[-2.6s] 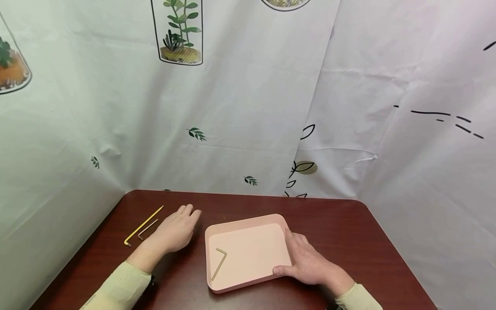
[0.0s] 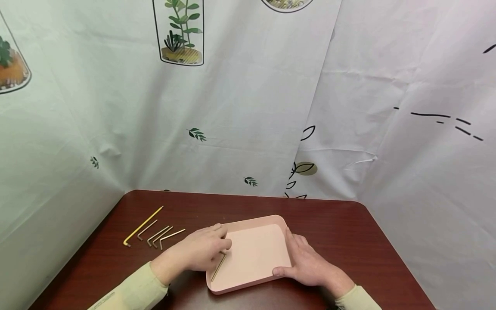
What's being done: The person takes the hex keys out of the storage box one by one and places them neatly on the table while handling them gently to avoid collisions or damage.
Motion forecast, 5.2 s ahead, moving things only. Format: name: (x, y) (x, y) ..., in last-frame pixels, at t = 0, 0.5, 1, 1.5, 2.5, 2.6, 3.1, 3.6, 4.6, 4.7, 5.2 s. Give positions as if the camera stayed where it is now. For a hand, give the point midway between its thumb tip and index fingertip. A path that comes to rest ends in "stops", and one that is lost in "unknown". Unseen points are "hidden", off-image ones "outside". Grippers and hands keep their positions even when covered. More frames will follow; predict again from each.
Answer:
small brass-colored hex key: (219, 265) (219, 266) (223, 272) (231, 270) (238, 262) (238, 262) (243, 259) hidden hidden hidden hidden
left hand: (216, 256) (214, 264) (216, 267) (218, 266) (225, 265) (226, 264) (234, 262) stops

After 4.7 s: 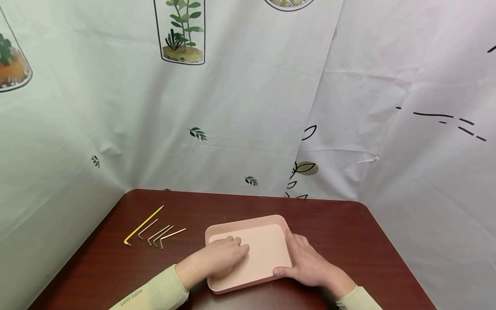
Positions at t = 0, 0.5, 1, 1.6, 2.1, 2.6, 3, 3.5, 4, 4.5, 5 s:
small brass-colored hex key: hidden hidden hidden (236, 240) (224, 234) (212, 227) (203, 222) (196, 224) (194, 224) (191, 229) (191, 231)
left hand: (235, 261) (235, 260) (234, 255) (226, 246) (214, 241) (202, 233) (189, 231) (183, 232) (182, 233) stops

